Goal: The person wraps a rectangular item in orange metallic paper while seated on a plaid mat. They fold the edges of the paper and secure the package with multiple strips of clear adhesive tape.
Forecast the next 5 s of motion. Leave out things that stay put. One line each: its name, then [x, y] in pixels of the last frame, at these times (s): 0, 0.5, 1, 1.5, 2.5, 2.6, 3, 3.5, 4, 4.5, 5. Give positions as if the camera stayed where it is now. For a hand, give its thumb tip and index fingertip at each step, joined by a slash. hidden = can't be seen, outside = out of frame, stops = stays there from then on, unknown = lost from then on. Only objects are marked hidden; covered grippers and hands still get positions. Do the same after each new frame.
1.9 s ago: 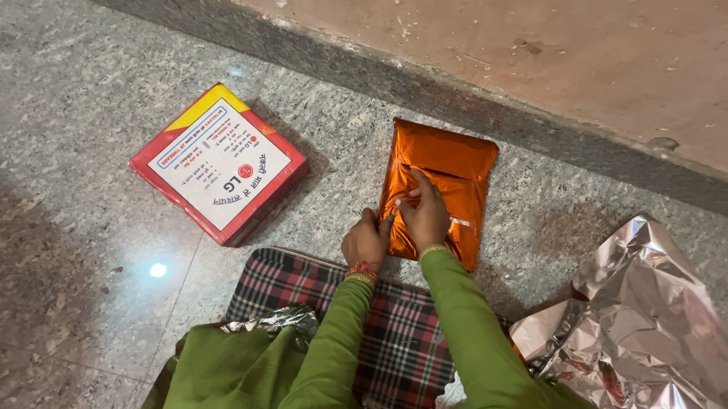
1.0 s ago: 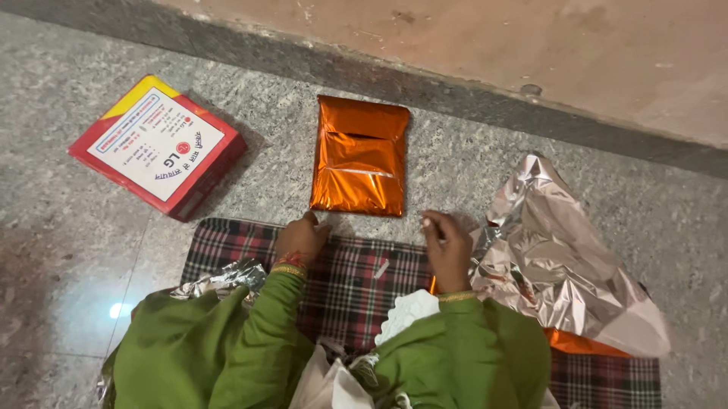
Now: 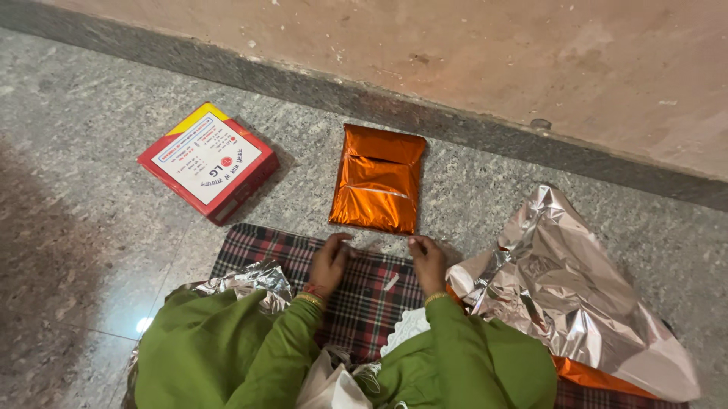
strip of clear tape: hidden hidden hidden hidden [380, 247] [380, 248] [381, 245] [376, 247] [387, 241] [410, 224] [391, 191]
left hand: [344, 249]/[349, 235] [358, 263]/[371, 227] [361, 266]/[370, 225] [363, 271]/[381, 237] [376, 266]/[378, 248] [376, 266]/[379, 251] [371, 260]/[372, 257] [368, 262]/[377, 255] [364, 245]/[371, 230] [382, 213]/[386, 194] [386, 216]/[393, 198]
right hand: [411, 239]/[408, 239] [380, 250]/[369, 249] [388, 248]/[382, 246] [382, 260]/[383, 256] [392, 254]/[390, 253] [388, 257]/[385, 255] [394, 250]/[392, 238] [379, 258]/[381, 254] [393, 249]/[393, 245] [403, 226]/[405, 215] [400, 192]/[395, 188]

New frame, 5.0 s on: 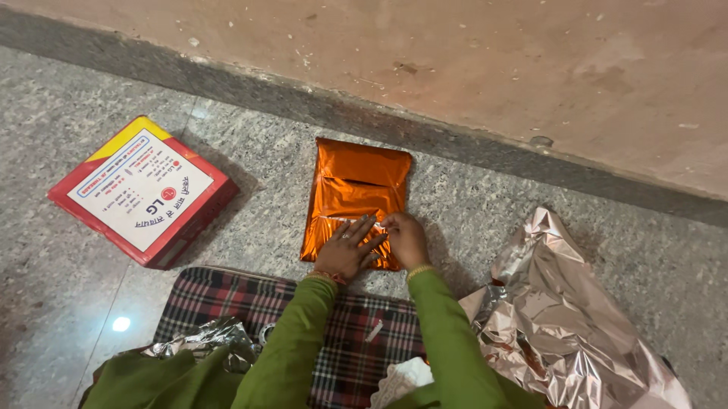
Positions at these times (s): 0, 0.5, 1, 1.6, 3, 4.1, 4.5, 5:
small clear tape roll: [268, 334] [268, 334] [268, 334] [268, 334] [370, 310] [375, 304] [386, 298] [377, 300]
left hand: [377, 257]/[384, 235] [378, 256]/[382, 236] [380, 257]/[384, 237] [374, 249]/[382, 229] [374, 339]/[375, 304] [373, 327]/[372, 289] [367, 323]/[384, 304] [372, 308]/[385, 302]
right hand: [392, 227]/[386, 223] [386, 226]/[382, 223] [380, 230]/[384, 218] [391, 211]/[387, 204] [383, 333]/[385, 310] [370, 331]/[382, 294] [378, 320]/[395, 292] [373, 323]/[386, 292]

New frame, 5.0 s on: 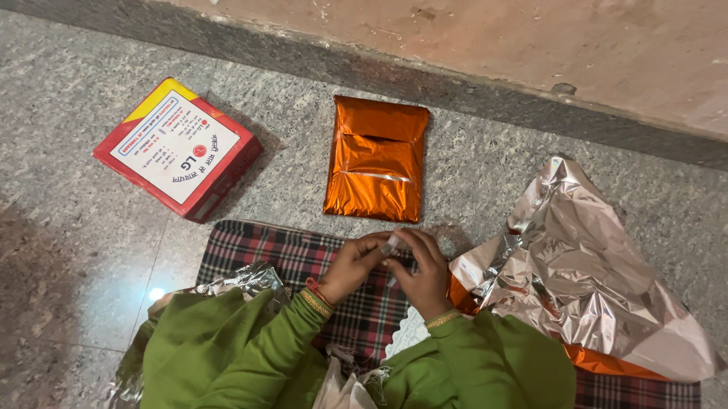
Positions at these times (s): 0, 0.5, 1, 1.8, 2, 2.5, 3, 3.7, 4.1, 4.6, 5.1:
small clear tape roll: [390, 244] [393, 244] [392, 246] [394, 246] [393, 246] [389, 251] [390, 251] [388, 255] [397, 271] [382, 305] [381, 297]
left hand: [386, 250]/[397, 245] [387, 257]/[397, 252] [386, 260]/[397, 251] [387, 258]/[396, 255] [383, 259]/[392, 258] [379, 261]/[392, 261] [376, 255]/[392, 254] [390, 268]/[394, 262] [394, 273]/[390, 265] [376, 309]/[404, 287] [379, 304]/[400, 280]
right hand: [386, 260]/[398, 229] [392, 263]/[399, 232] [390, 262]/[404, 232] [391, 264]/[407, 237] [389, 264]/[406, 239] [385, 269]/[403, 246] [385, 266]/[400, 241] [408, 256]/[411, 255] [420, 251]/[421, 249] [406, 274]/[409, 276] [408, 271]/[406, 270]

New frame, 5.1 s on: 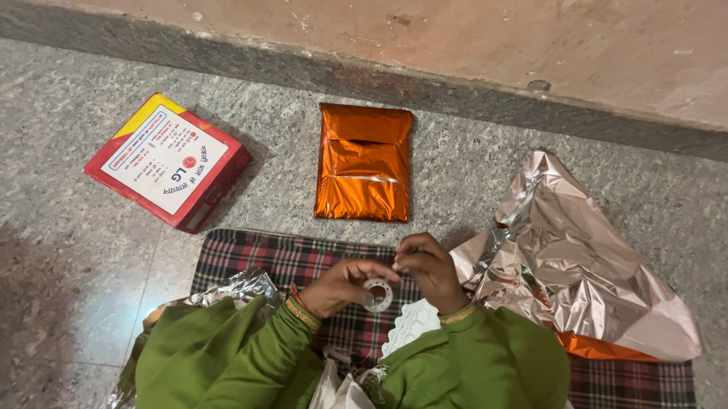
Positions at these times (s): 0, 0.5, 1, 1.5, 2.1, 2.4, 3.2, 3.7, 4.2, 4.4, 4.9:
small clear tape roll: [377, 294] [379, 271] [389, 270] [377, 268] [379, 269] [379, 254] stops
left hand: [374, 300]/[393, 276] [391, 290]/[390, 256] [393, 285]/[391, 258] [387, 275]/[388, 258] [386, 279]/[391, 265] [388, 275]/[397, 262] [377, 278]/[390, 235] [374, 289]/[389, 247] [375, 300]/[381, 252] [386, 306]/[394, 260] [397, 302]/[397, 262]
right hand: [400, 266]/[398, 265] [387, 260]/[388, 250] [395, 256]/[398, 249] [393, 259]/[396, 253] [391, 255]/[391, 254] [392, 259]/[394, 242] [395, 248]/[399, 240] [384, 256]/[387, 241] [384, 264]/[386, 245] [386, 269]/[386, 251] [391, 267]/[390, 257]

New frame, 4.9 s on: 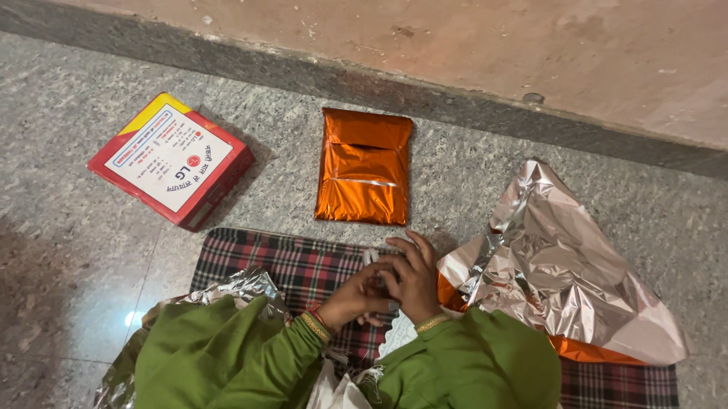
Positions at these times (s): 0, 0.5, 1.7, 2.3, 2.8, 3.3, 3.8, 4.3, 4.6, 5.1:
orange foil-wrapped package: [364, 167] [364, 167] [364, 167] [364, 167] [365, 174] [336, 187] [365, 193] [370, 212] [388, 188] [369, 171]
small clear tape roll: [371, 258] [363, 258] [341, 240] hidden hidden hidden hidden hidden hidden hidden
left hand: [391, 306]/[392, 268] [386, 284]/[382, 266] [330, 235]/[328, 230] [326, 228]/[290, 201] [323, 220]/[300, 200] [323, 221]/[312, 206] [326, 225]/[325, 205] [262, 193]/[312, 189] [302, 203]/[293, 202] [308, 210]/[289, 205]
right hand: [385, 271]/[385, 261] [376, 272]/[373, 259] [396, 256]/[399, 242] [390, 238]/[415, 211] [410, 213]/[415, 213] [344, 243]/[340, 238] [452, 197]/[455, 194] [437, 219]/[421, 215] [405, 228]/[402, 226] [396, 221]/[368, 224]

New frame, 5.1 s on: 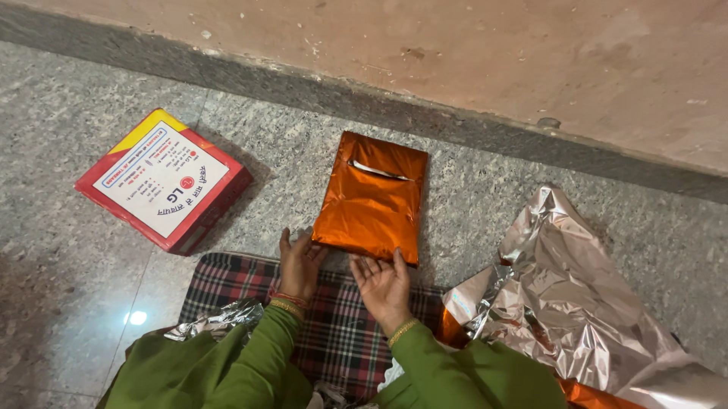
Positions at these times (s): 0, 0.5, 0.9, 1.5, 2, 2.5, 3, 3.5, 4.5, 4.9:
small clear tape roll: hidden hidden [376, 269] [372, 281] [370, 299] [369, 317] [372, 326] [370, 324] [358, 291] [353, 292]
small razor blade: [388, 315] [388, 315] [388, 315] [388, 315] [388, 315] [388, 315] [388, 315] [388, 315] [401, 312] [406, 310]
left hand: [307, 236]/[288, 228] [343, 256]/[326, 223] [380, 301]/[391, 277] [373, 310]/[386, 297] [375, 296]/[380, 285] [379, 310]/[384, 271] [384, 312]/[389, 287] [380, 312]/[391, 288] [371, 305]/[371, 263] [368, 303]/[365, 261]
right hand: [399, 249]/[370, 250] [405, 260]/[394, 252] [397, 283]/[390, 269] [389, 303]/[395, 298] [387, 300]/[390, 297] [396, 292]/[396, 291] [399, 289]/[403, 288] [398, 291]/[400, 289] [391, 314]/[401, 300] [398, 315]/[407, 310]

